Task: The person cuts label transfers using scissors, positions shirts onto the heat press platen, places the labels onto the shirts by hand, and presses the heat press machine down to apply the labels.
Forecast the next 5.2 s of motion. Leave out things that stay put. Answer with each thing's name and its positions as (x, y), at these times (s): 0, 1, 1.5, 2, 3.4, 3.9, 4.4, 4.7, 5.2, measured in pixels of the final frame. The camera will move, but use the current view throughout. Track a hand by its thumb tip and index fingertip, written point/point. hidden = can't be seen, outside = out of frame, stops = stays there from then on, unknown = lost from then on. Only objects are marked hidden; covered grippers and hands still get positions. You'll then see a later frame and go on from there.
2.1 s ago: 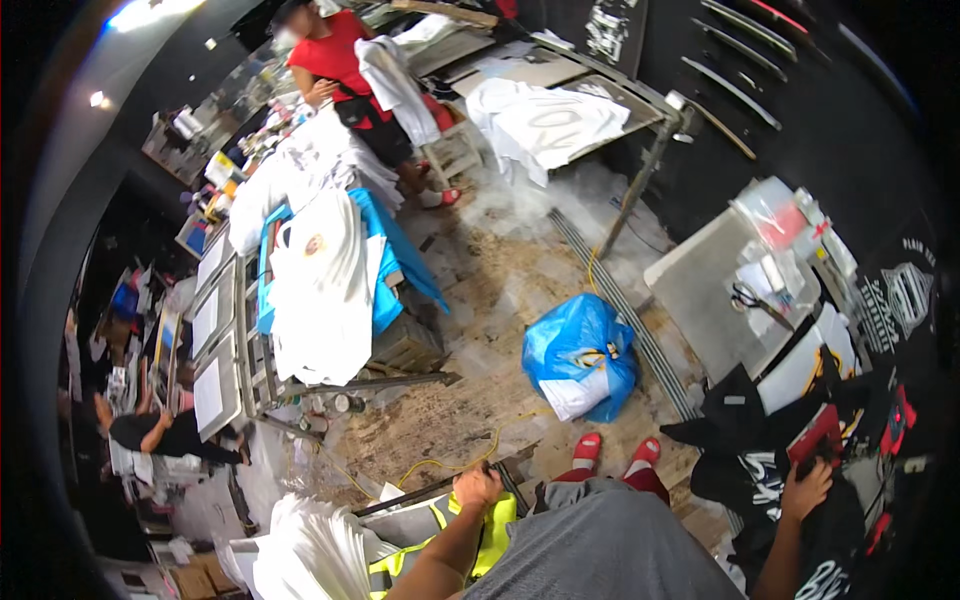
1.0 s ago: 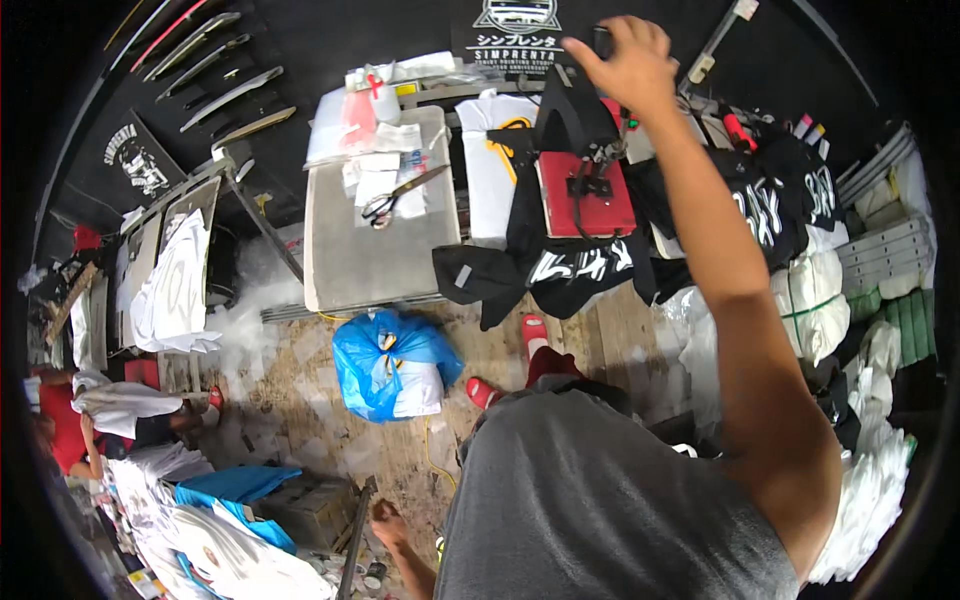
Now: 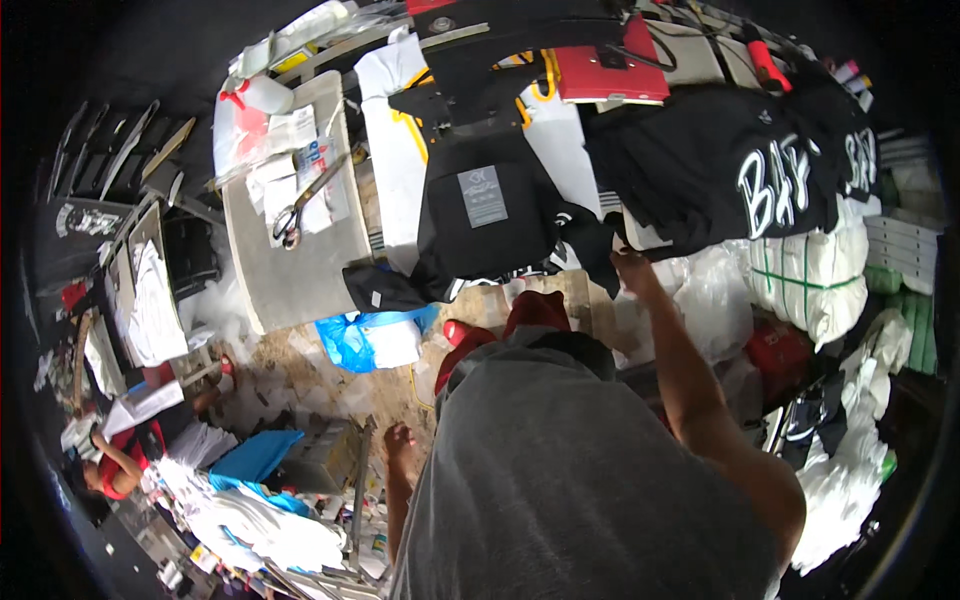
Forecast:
left hand: (410, 425)/(409, 420) (408, 412)/(406, 406) (415, 424)/(418, 420) (411, 419)/(412, 414) (414, 421)/(416, 417) (417, 418)/(421, 417) (420, 420)/(423, 417) (429, 420)/(434, 421) (439, 431)/(443, 430)
right hand: (606, 255)/(616, 260) (468, 252)/(467, 223) (488, 236)/(483, 199) (475, 200)/(481, 162) (496, 197)/(497, 197) (533, 164)/(535, 155) (490, 191)/(494, 183) (589, 144)/(537, 103) outside

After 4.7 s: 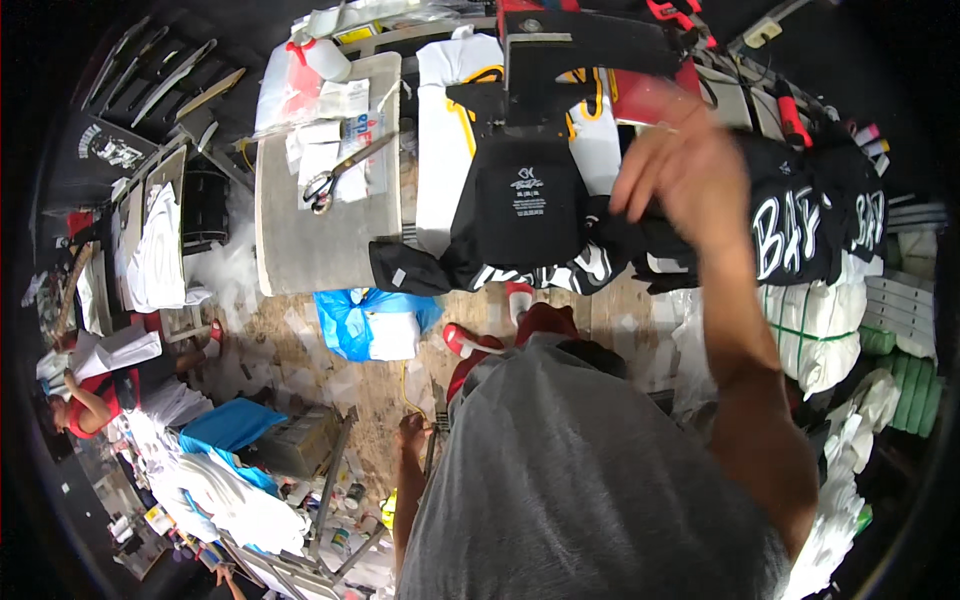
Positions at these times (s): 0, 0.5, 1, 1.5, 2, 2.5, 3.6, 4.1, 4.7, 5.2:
red swing-away heat press head: (653, 87) (656, 114) (509, 245) (521, 195) stops
left hand: (419, 413)/(424, 415) (427, 426)/(430, 426) (418, 421)/(419, 415) (368, 477)/(361, 470) (392, 544)/(387, 542) (400, 520)/(399, 517) (373, 547)/(374, 542) (392, 521)/(387, 516) (384, 502)/(381, 501) (333, 593)/(328, 580)
right hand: (676, 143)/(631, 105) outside (608, 334)/(607, 267) (538, 256)/(505, 212) (553, 186)/(520, 154) (556, 174)/(529, 143) (536, 218)/(520, 184) (533, 216)/(515, 175) (536, 209)/(513, 175) (555, 211)/(530, 174)

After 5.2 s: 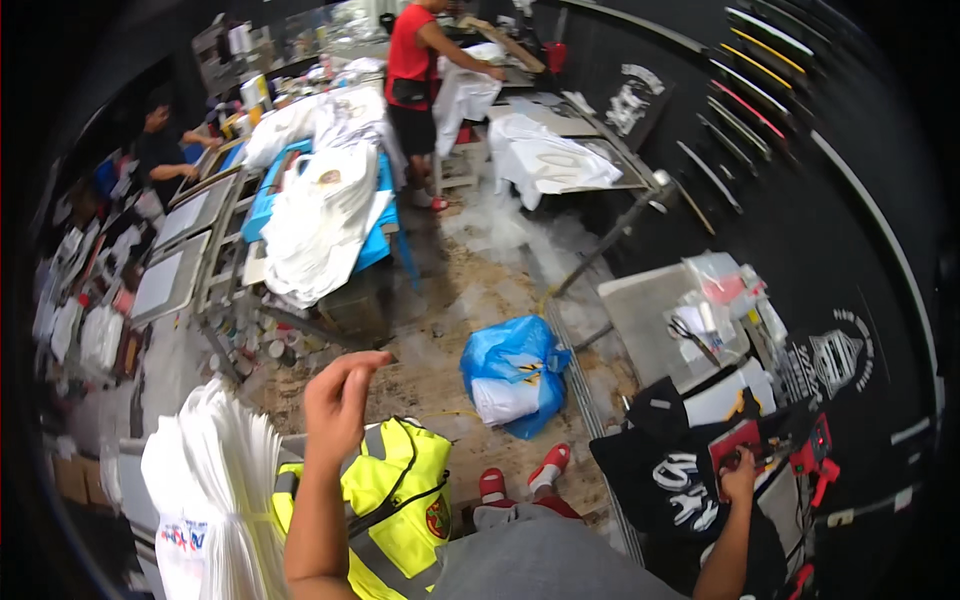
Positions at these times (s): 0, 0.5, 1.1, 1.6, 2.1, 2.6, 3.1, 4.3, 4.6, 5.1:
red swing-away heat press head: (735, 450) (735, 450) (735, 450) (735, 450) (735, 450) (735, 450) (735, 450) (735, 450) (731, 456) (803, 466)
right hand: (724, 468)/(738, 444) (715, 463)/(731, 442) (718, 459)/(731, 436) (730, 458)/(738, 433) (717, 461)/(730, 438) (725, 457)/(736, 432) (722, 461)/(734, 435) (843, 405)/(848, 390) (817, 369)/(833, 375) (848, 418)/(866, 405)

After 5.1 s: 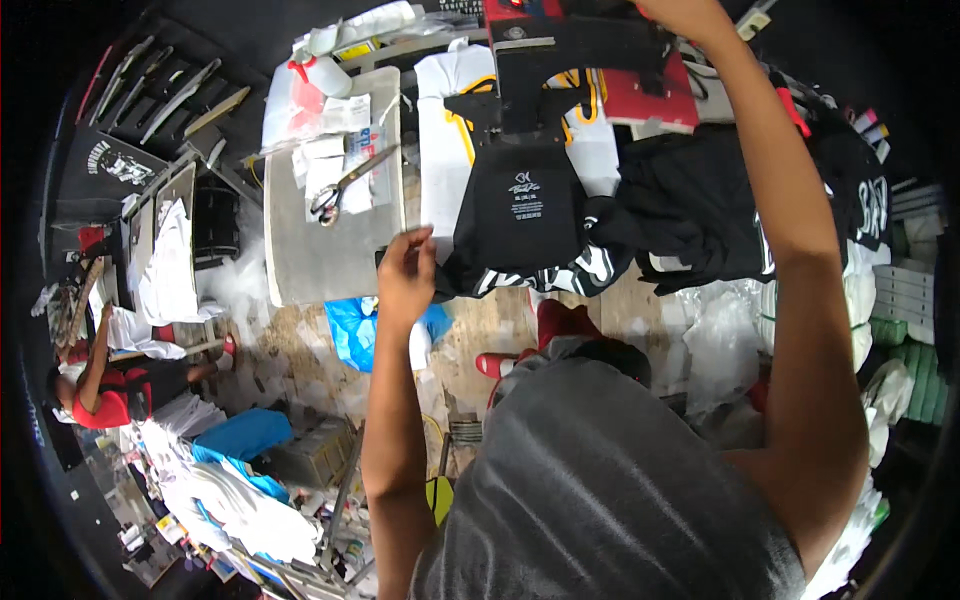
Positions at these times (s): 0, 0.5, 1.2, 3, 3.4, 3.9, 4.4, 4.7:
red swing-away heat press head: (648, 90) (630, 40) stops
black T-shirt with white BAD print: (525, 247) (523, 240) (562, 336) (270, 298) (736, 381) (803, 358) (760, 214) (760, 213)
left hand: (433, 238)/(432, 225) (468, 182)/(476, 177) (480, 403)/(469, 390) unknown
right hand: outside (571, 173)/(557, 163) (645, 325)/(644, 306) unknown

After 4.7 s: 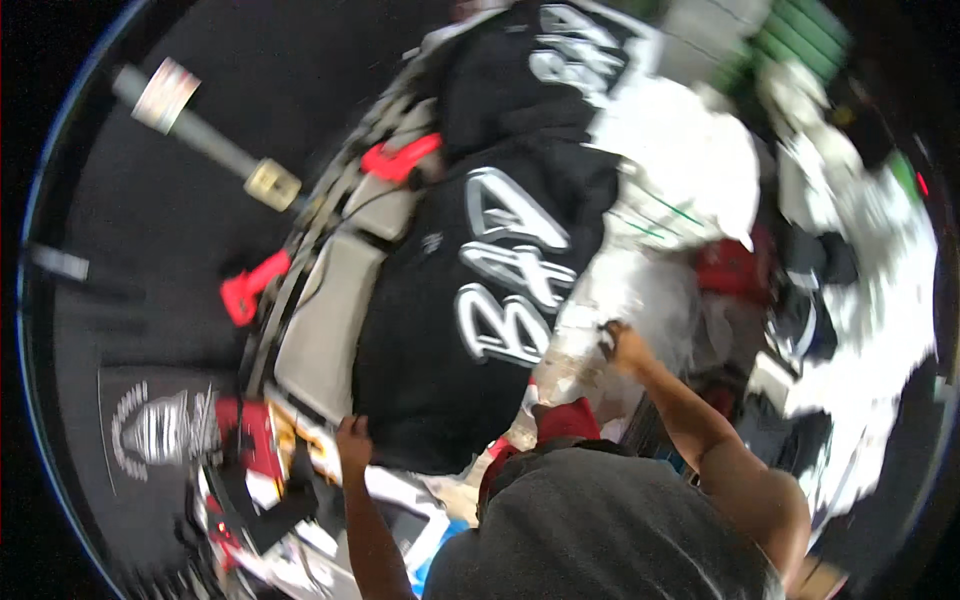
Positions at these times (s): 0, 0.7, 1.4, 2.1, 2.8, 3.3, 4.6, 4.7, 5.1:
black T-shirt with white BAD print: hidden (734, 495) (718, 488) (693, 459) (588, 431) (533, 534) outside outside outside
left hand: (366, 413)/(362, 413) (439, 386)/(440, 372) (428, 374)/(431, 364) (582, 481)/(583, 466) (537, 511)/(525, 492) (534, 589)/(525, 582) outside outside outside
right hand: (602, 339)/(603, 324) (715, 485)/(721, 480) (772, 513)/(774, 512) (659, 490)/(659, 480) (643, 379)/(646, 364) (606, 492)/(604, 483) (716, 545)/(708, 539) (688, 530)/(671, 533) (630, 520)/(620, 517)

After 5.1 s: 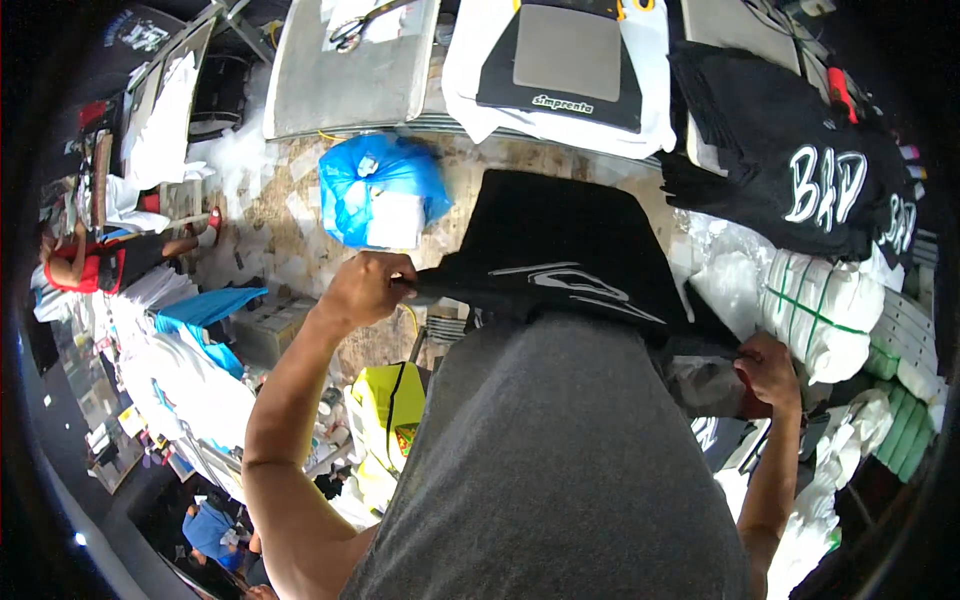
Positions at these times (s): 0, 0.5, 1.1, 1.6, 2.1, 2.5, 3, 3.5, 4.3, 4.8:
black T-shirt with white BAD print: (567, 262) (556, 232) (575, 143) (573, 55) (564, 67) (581, 46) (574, 73) (580, 68) (560, 67) (547, 71)
left hand: (410, 281)/(408, 271) (352, 196)/(358, 186) (326, 123)/(326, 113) (399, 7)/outside (487, 17)/(494, 20) outside (450, 44)/(447, 36) (458, 33)/(455, 25) (485, 13)/(482, 18) (493, 53)/(517, 18)
right hand: (743, 358)/(747, 346) (765, 253)/(768, 241) (780, 210)/(785, 207) (721, 67)/(724, 62) (641, 43)/(637, 41) (682, 36)/(680, 35) (700, 91)/(698, 85) (693, 76)/(693, 70) (640, 37)/(642, 38) (632, 74)/(622, 54)

